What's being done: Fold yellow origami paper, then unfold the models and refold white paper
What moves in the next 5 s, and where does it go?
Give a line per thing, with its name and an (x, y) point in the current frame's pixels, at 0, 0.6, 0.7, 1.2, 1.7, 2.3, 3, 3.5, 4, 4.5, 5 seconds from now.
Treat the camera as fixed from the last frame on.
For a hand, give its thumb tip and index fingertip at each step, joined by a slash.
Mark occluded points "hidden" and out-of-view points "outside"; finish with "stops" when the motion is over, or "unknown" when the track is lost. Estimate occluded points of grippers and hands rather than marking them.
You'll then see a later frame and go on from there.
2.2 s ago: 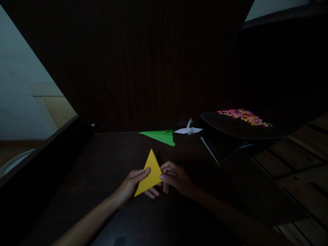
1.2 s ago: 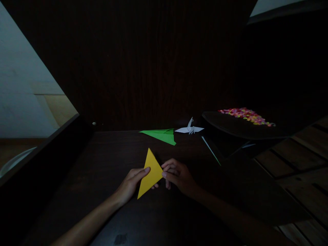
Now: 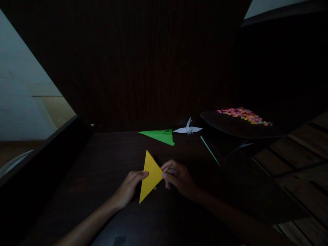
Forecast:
yellow origami paper: (151, 176) (151, 176) (151, 176) (151, 175) (152, 176) (150, 175) (147, 183) (146, 185) (145, 185) (145, 186) (148, 180)
left hand: (147, 173)/(154, 180) (151, 172)/(159, 178) (151, 173)/(159, 178) (149, 171)/(155, 177) (146, 173)/(158, 172) (154, 176)/(155, 163) (159, 186)/(157, 167) (160, 185)/(161, 173) (159, 187)/(159, 174) (154, 184)/(157, 171) (148, 176)/(156, 161)
right hand: (162, 174)/(162, 171) (162, 171)/(162, 170) (162, 172)/(162, 170) (162, 172)/(162, 170) (162, 171)/(162, 169) (162, 170)/(159, 169) (159, 176)/(156, 175) (159, 180)/(156, 180) (158, 181)/(155, 180) (158, 176)/(156, 174) (158, 173)/(158, 175)

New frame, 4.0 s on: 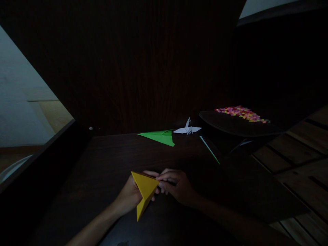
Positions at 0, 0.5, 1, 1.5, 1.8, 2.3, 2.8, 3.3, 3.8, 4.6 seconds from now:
yellow origami paper: (146, 189) (146, 190) (149, 184) (150, 187) (153, 189) (156, 184) (162, 174) (161, 178) (159, 180) (157, 187)
left hand: (159, 191)/(159, 176) (155, 187)/(157, 174) (149, 179)/(156, 163) (153, 181)/(161, 171) (157, 189)/(162, 172) (159, 199)/(153, 159) (155, 186)/(151, 161) (154, 182)/(155, 169) (150, 172)/(146, 180) (159, 187)/(160, 184)
right hand: (158, 184)/(155, 183) (159, 179)/(157, 177) (159, 176)/(158, 178) (158, 181)/(157, 179) (158, 180)/(158, 178) (161, 176)/(159, 173) (168, 166)/(167, 164) (166, 170)/(165, 167) (165, 171)/(163, 168) (161, 176)/(158, 174)

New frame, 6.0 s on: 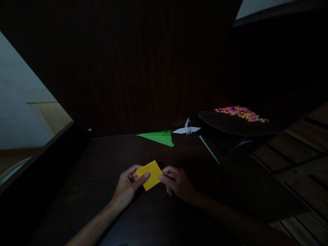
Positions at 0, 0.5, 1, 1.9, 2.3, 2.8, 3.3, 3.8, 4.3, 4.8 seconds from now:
yellow origami paper: (150, 175) (152, 178) (150, 183) (152, 179) (154, 180) (153, 194) (156, 196) (157, 200) (157, 201) (157, 196)
left hand: (151, 174)/(149, 173) (153, 180)/(153, 177) (156, 186)/(157, 181) (153, 180)/(149, 166) (153, 177)/(153, 178) (157, 183)/(155, 192) (156, 183)/(155, 196) (158, 185)/(158, 189) (156, 184)/(154, 190) (153, 178)/(152, 185)
right hand: (158, 177)/(160, 179) (163, 174)/(166, 179) (164, 180)/(163, 184) (159, 190)/(161, 189) (158, 189)/(156, 190) (158, 187)/(164, 192) (158, 185)/(165, 190) (159, 184)/(165, 192) (159, 183)/(166, 192) (161, 178)/(168, 187)

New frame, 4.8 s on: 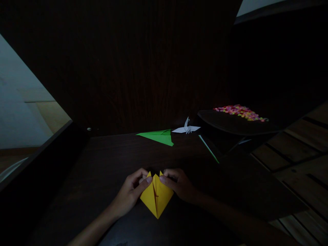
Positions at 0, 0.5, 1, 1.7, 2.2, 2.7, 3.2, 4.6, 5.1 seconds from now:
yellow origami paper: (156, 195) (156, 189) (156, 182) (156, 170) (155, 166) (155, 161) (155, 160) (149, 169) (147, 169)
left hand: (152, 177)/(151, 185) (148, 172)/(148, 179) (144, 168)/(144, 173) (140, 167)/(138, 167) (136, 165)/(134, 165) (134, 163)/(130, 162) (132, 162)/(131, 162) (147, 181)/(154, 175) (143, 181)/(152, 180)
right hand: (160, 178)/(167, 187) (162, 173)/(169, 182) (166, 167)/(170, 176) (170, 162)/(172, 166) (173, 159)/(174, 161) (176, 155)/(176, 157) (176, 154)/(177, 156) (171, 169)/(170, 170) (171, 168)/(171, 168)

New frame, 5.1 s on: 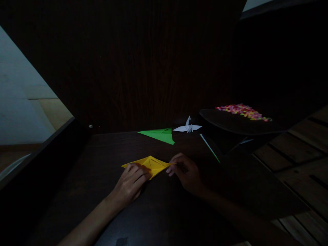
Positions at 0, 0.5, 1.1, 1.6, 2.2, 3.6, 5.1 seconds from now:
yellow origami paper: (148, 167) (146, 167) (146, 166) (148, 169) (156, 181) (161, 198) (157, 182)
left hand: (144, 178)/(153, 178) (143, 176)/(149, 176) (144, 170)/(146, 158) (145, 171)/(146, 170) (154, 178)/(153, 183) (160, 187)/(157, 198) (156, 177)/(157, 182)
right hand: (172, 166)/(172, 166) (172, 166)/(172, 168) (171, 167)/(170, 172) (171, 170)/(170, 173) (171, 160)/(173, 163) (164, 169)/(168, 184) (158, 188)/(152, 191)

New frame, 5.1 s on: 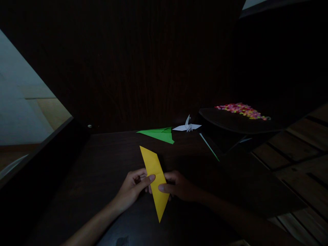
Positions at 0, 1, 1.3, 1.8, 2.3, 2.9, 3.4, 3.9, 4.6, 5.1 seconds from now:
yellow origami paper: (156, 182) (158, 185) (156, 180) (153, 177) (154, 176) (161, 190) (164, 204) (164, 211) (159, 195) (157, 188)
left hand: (156, 177)/(157, 182) (157, 179)/(156, 189) (153, 175)/(153, 186) (153, 174)/(152, 184) (153, 174)/(152, 184) (159, 184)/(159, 195) (163, 197)/(164, 205) (165, 205)/(161, 218) (161, 187)/(155, 197) (159, 181)/(155, 190)
right hand: (158, 188)/(152, 191) (159, 181)/(155, 192) (158, 181)/(161, 190) (159, 179)/(170, 188) (161, 178)/(171, 186) (160, 182)/(170, 188) (159, 191)/(164, 198) (158, 191)/(169, 200) (165, 168)/(173, 190) (162, 173)/(172, 192)

